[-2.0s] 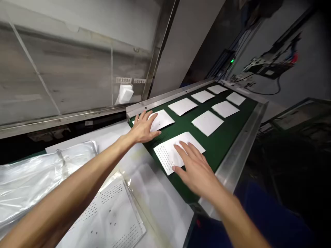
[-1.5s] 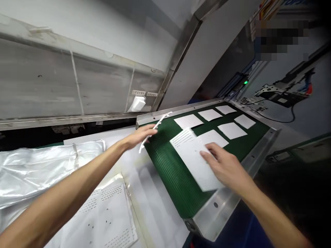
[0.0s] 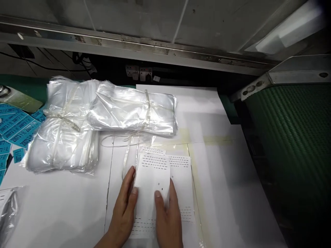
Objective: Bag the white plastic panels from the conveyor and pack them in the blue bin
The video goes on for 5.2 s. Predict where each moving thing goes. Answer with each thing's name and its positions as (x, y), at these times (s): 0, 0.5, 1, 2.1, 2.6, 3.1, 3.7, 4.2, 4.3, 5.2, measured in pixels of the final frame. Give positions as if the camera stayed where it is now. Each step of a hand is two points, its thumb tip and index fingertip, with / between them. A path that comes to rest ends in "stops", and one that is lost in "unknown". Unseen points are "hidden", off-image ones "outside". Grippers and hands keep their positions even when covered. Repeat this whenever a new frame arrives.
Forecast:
white perforated plastic panel: (153, 193) (126, 157) stops
white perforated plastic panel: outside outside hidden outside (188, 185) (179, 176) (162, 158) stops

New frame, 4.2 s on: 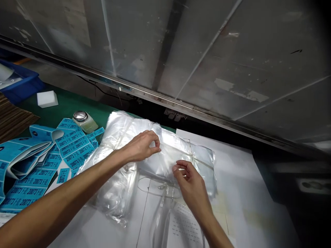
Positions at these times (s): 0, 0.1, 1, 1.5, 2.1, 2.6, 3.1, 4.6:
tied bundle of clear plastic bags: (177, 158) (177, 158) (177, 158) (177, 158) (180, 164) (183, 162) (193, 166) (166, 159)
left hand: (162, 149)/(160, 147) (161, 147)/(161, 142) (171, 156)/(168, 160) (157, 148)/(153, 150) (154, 156)/(153, 142) (153, 150)/(150, 134) (149, 140)/(147, 130) (172, 198)/(176, 192)
right hand: (176, 166)/(177, 164) (169, 170)/(177, 163) (172, 175)/(169, 165) (197, 168)/(197, 158) (189, 164)/(188, 163) (190, 149)/(198, 155) (206, 130)/(209, 130) (185, 194)/(184, 197)

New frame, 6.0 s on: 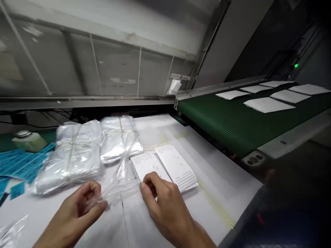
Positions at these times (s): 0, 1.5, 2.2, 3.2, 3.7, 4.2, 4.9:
white perforated plastic panel: (176, 167) outside outside outside outside (91, 243) (77, 237)
clear plastic bag: (122, 183) hidden hidden outside hidden outside outside
right hand: (151, 180)/(151, 182) outside unknown

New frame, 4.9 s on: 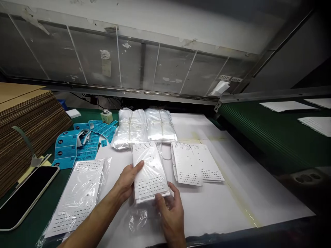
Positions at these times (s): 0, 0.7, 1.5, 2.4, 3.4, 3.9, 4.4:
white perforated plastic panel: (150, 172) (160, 193) (248, 194) stops
pair of white perforated plastic panels: (209, 163) (209, 163) (209, 163) (209, 163) (208, 164) (207, 164) (186, 196)
clear plastic bag: (150, 174) (161, 192) (248, 194) stops
clear plastic bag: hidden hidden hidden (176, 128) (157, 151) (158, 159) (166, 157)
left hand: (145, 161)/(147, 164) (164, 188)/(164, 185) (173, 136)/(173, 137) (177, 119)/(176, 124) (151, 161)/(148, 156) (151, 153)/(150, 152) (156, 146)/(156, 144)
right hand: (158, 194)/(165, 183) (196, 215)/(182, 190) (260, 189)/(265, 191) (188, 132)/(184, 132) (208, 150)/(211, 150) (213, 160)/(213, 162) (207, 210)/(190, 187)

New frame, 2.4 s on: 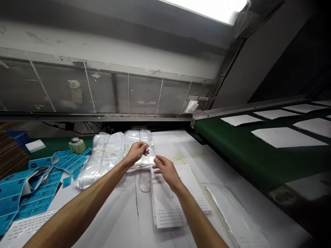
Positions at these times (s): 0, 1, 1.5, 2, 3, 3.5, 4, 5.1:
pair of white perforated plastic panels: (192, 187) (189, 191) (191, 190) outside (111, 229) (116, 236) outside (211, 234)
clear plastic bag: (147, 155) (124, 190) (125, 200) (132, 198) (110, 217) (118, 221) (117, 247) (212, 235)
left hand: (149, 144)/(149, 149) (111, 208)/(111, 198) (113, 196)/(117, 190) (118, 185)/(124, 178) outside/(109, 230) outside/(108, 225) outside outside/(207, 243)
right hand: (158, 160)/(157, 158) (185, 175)/(189, 174) (193, 186)/(194, 188) outside/(163, 239) outside/(133, 216) outside/(122, 235) outside/(132, 240) (232, 233)/(225, 215)

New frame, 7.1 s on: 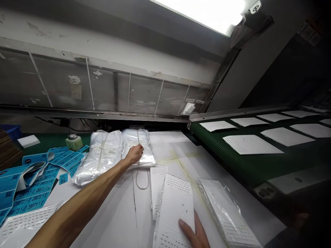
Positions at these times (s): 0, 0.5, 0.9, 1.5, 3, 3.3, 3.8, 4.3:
white perforated plastic panel: (157, 180) (157, 174) (149, 189) (134, 236) outside (132, 222) (134, 219) (132, 212)
clear plastic bag: (142, 152) (149, 153) (138, 177) (132, 198) (124, 233) (128, 203) (131, 201) (137, 197)
left hand: (145, 149)/(144, 150) (153, 154)/(152, 155) (126, 184)/(131, 179) (129, 181)/(134, 177) (111, 227)/(119, 208) (100, 229)/(112, 198) (119, 222)/(126, 198) (116, 234)/(126, 215)

